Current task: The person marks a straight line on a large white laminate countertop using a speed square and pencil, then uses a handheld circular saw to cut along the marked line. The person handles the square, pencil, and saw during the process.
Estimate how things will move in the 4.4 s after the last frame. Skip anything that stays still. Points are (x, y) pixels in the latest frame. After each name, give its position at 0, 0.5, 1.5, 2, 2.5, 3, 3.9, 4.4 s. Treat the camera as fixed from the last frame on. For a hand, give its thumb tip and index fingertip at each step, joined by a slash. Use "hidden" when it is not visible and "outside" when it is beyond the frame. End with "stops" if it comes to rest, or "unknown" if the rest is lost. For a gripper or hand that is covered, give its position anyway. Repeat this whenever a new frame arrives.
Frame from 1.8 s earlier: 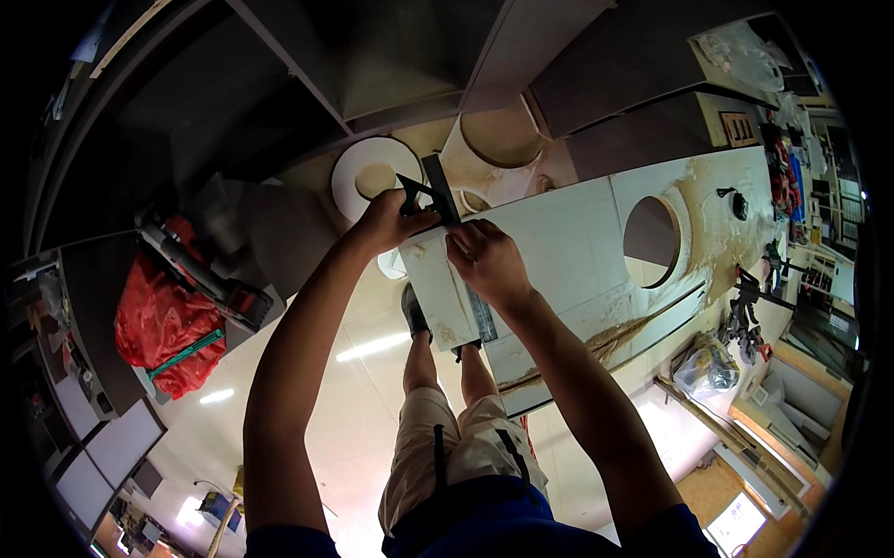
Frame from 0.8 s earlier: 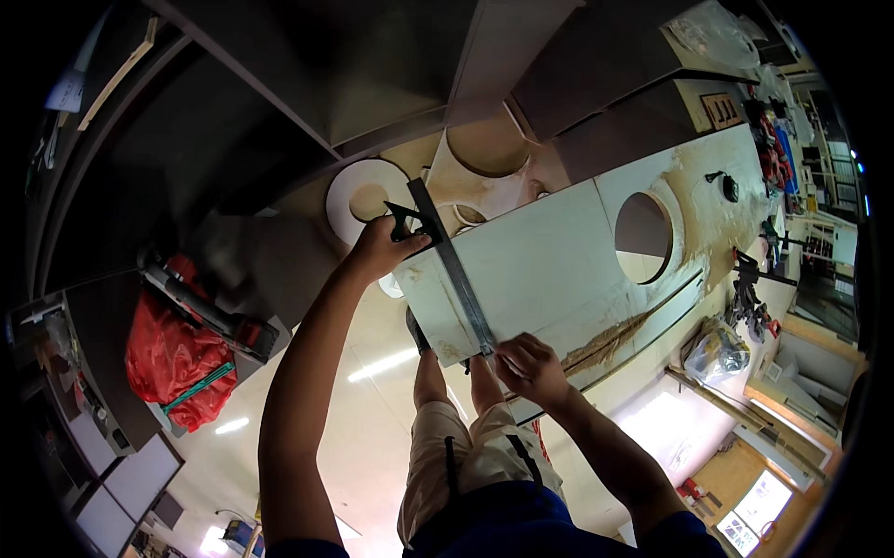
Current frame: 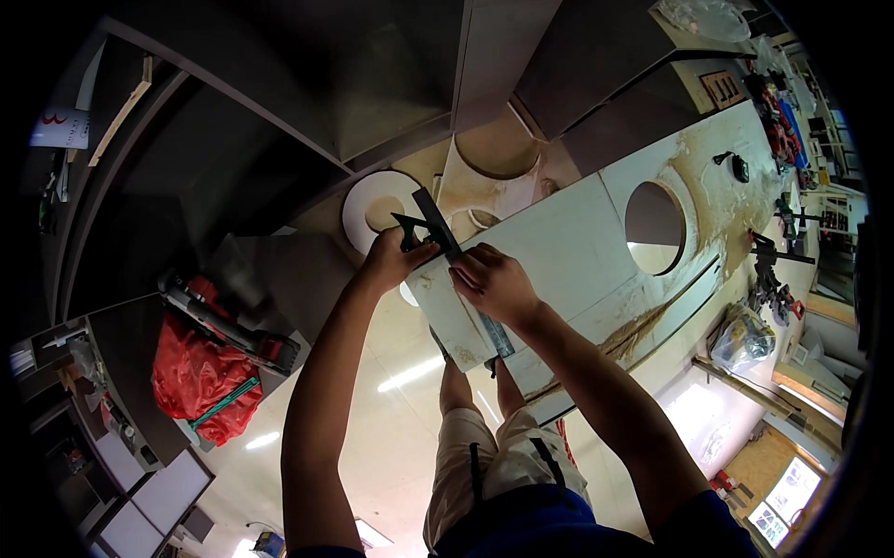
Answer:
combination square with steel ruler: (444, 241) (449, 247) (434, 244) (433, 238) (441, 249) (293, 260) hidden hidden
pencil: (462, 276) (498, 343) (475, 320) (447, 279) (513, 396) (589, 445) (606, 383) (638, 411)
left hand: (437, 249)/(415, 250) (440, 248)/(416, 250) (425, 247)/(408, 253) (429, 248)/(408, 255) (429, 247)/(407, 254) (283, 248)/(295, 245) (273, 404)/(284, 391) (281, 401)/(291, 407)
right hand: (455, 274)/(462, 268) (489, 338)/(495, 334) (468, 308)/(475, 306) (446, 276)/(451, 270) (514, 420)/(521, 414) (583, 442)/(575, 432) (609, 375)/(589, 387) (559, 482)/(565, 477)

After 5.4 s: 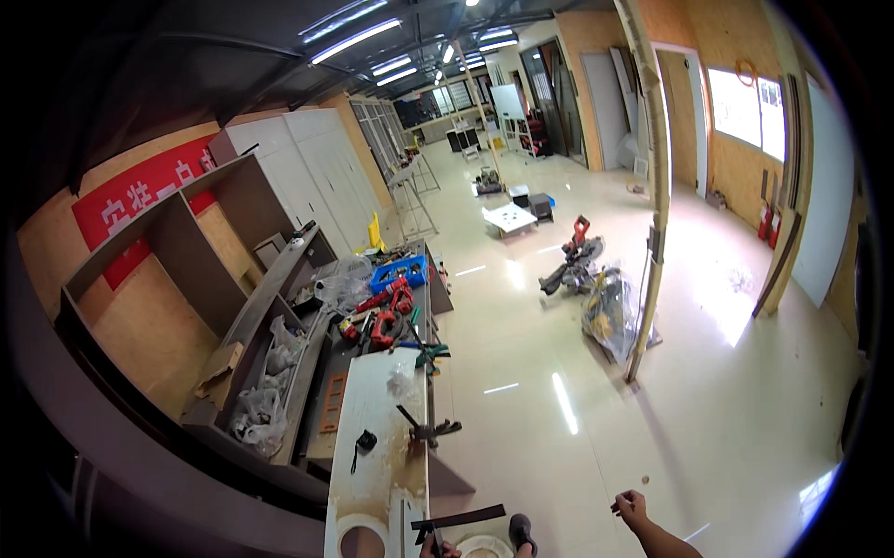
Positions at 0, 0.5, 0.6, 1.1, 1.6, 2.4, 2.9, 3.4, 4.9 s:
combination square with steel ruler: (450, 522) (496, 386) (514, 376) (472, 302) (403, 317) (375, 341) hidden hidden hidden
pencil: (619, 508) hidden hidden hidden (564, 318) (417, 289) hidden hidden hidden
left hand: (425, 533)/(437, 544) (478, 392)/(489, 401) (498, 380)/(508, 388) (461, 310)/(463, 313) (391, 318)/(393, 322) (385, 332)/(378, 337) (392, 322)/(389, 327) (537, 331)/(538, 336) (556, 328)/(556, 333)
right hand: (618, 499)/(618, 501) (654, 490)/(653, 495) (655, 492)/(658, 494) (636, 376)/(636, 379) (558, 316)/(561, 315) (421, 290)/(408, 293) (407, 330)/(405, 332) (377, 307)/(377, 309) (483, 281)/(484, 283)

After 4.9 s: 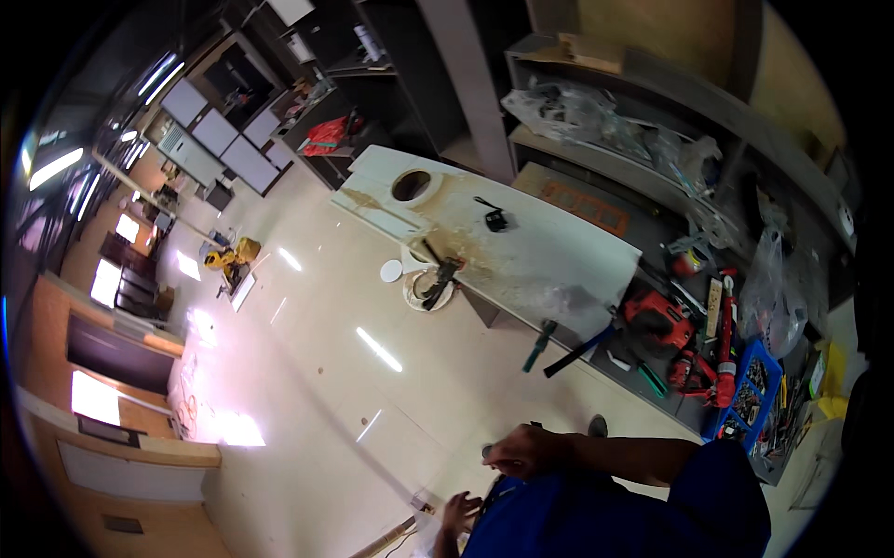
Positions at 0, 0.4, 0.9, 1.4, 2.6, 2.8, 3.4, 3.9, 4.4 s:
left hand: (461, 494)/(468, 492) (378, 412)/(395, 404) (320, 378)/(333, 376) (319, 375)/(324, 378) (312, 167)/(317, 166) (343, 147)/(346, 149) (369, 142)/(360, 143) (372, 135)/(361, 139) (361, 137)/(361, 142)
right hand: (497, 468)/(487, 462) (406, 437)/(394, 422) (370, 332)/(372, 331) (414, 301)/(415, 304) (342, 222)/(346, 223) (331, 251)/(335, 251) (316, 250)/(319, 252) (335, 188)/(339, 189) (328, 194)/(332, 194)

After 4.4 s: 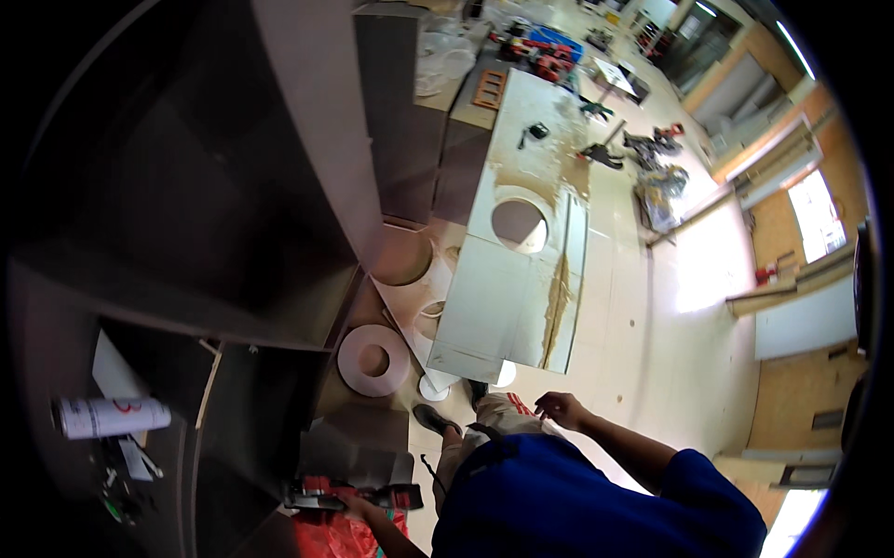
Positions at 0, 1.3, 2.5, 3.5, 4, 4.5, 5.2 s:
red and black cordless circular saw: (339, 498) (431, 408) (611, 304) (597, 358) (547, 452) (561, 423) (547, 405)
left hand: (334, 490)/(339, 491) (411, 467)/(402, 458) (532, 376)/(524, 369) (514, 430)/(512, 423) (487, 444)/(481, 439) (548, 436)/(548, 426) (542, 424)/(550, 420)
right hand: (544, 407)/(536, 406) (459, 440)/(450, 432) (595, 360)/(571, 357) (585, 413)/(581, 395) (583, 449)/(580, 416) (591, 435)/(585, 398) (587, 419)/(574, 393)

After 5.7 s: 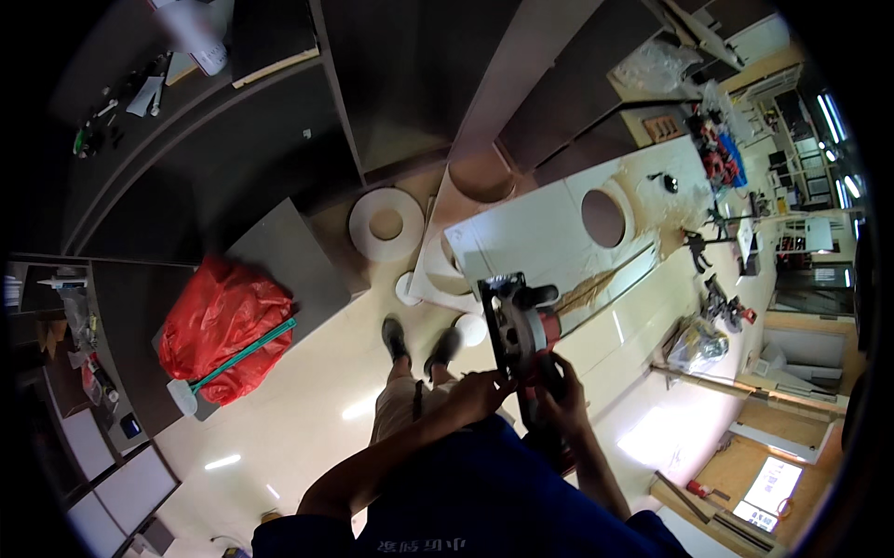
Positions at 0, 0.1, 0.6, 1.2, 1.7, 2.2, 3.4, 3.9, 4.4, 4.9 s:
red and black cordless circular saw: (521, 335) (520, 337) (520, 343) (512, 343) (520, 338) (522, 329) (528, 331) (525, 329) (522, 342) (541, 226)
left hand: (513, 384)/(503, 388) (515, 378)/(514, 386) (516, 370)/(522, 378) (502, 386)/(501, 387) (517, 345)/(506, 320) (518, 334)/(512, 307) (531, 336)/(523, 309) (527, 332)/(520, 304) (520, 343)/(513, 316) (533, 350)/(531, 325)
right hand: (537, 388)/(552, 354) (533, 390)/(545, 358) (523, 400)/(525, 396) (530, 404)/(532, 391) (531, 406)/(535, 398) (532, 397)/(540, 392) (542, 395)/(547, 391) (536, 395)/(542, 392) (541, 406)/(544, 401) (526, 334)/(536, 304)

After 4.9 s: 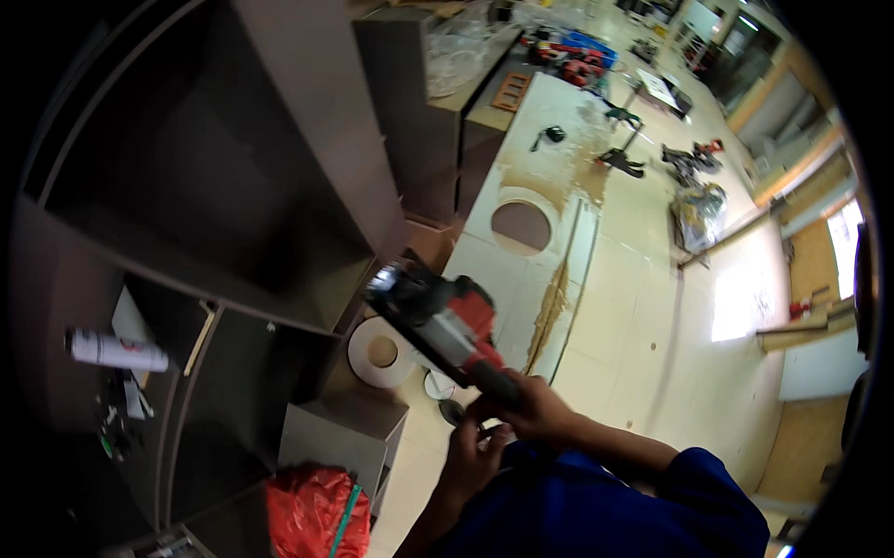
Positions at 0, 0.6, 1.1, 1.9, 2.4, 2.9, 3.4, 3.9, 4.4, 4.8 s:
red and black cordless circular saw: (444, 324) (404, 383) (409, 439) (492, 344) (556, 331) (558, 332) (541, 370) (523, 382) (523, 376) (522, 373)
left hand: (506, 425)/(497, 400) (398, 440)/(402, 441) (402, 481)/(390, 484) (492, 420)/(479, 400) (497, 393)/(493, 382) (546, 379)/(539, 381) (543, 401)/(534, 402) (503, 399)/(501, 397) (504, 394)/(505, 391) (505, 386)/(502, 384)
right hand: (494, 414)/(488, 383) (421, 501)/(397, 440) (509, 448)/(493, 433) (467, 395)/(469, 395) (585, 391)/(564, 376) (575, 404)/(561, 392) (573, 424)/(560, 415) (566, 428)/(557, 419) (570, 410)/(561, 405) (569, 406)/(559, 400)

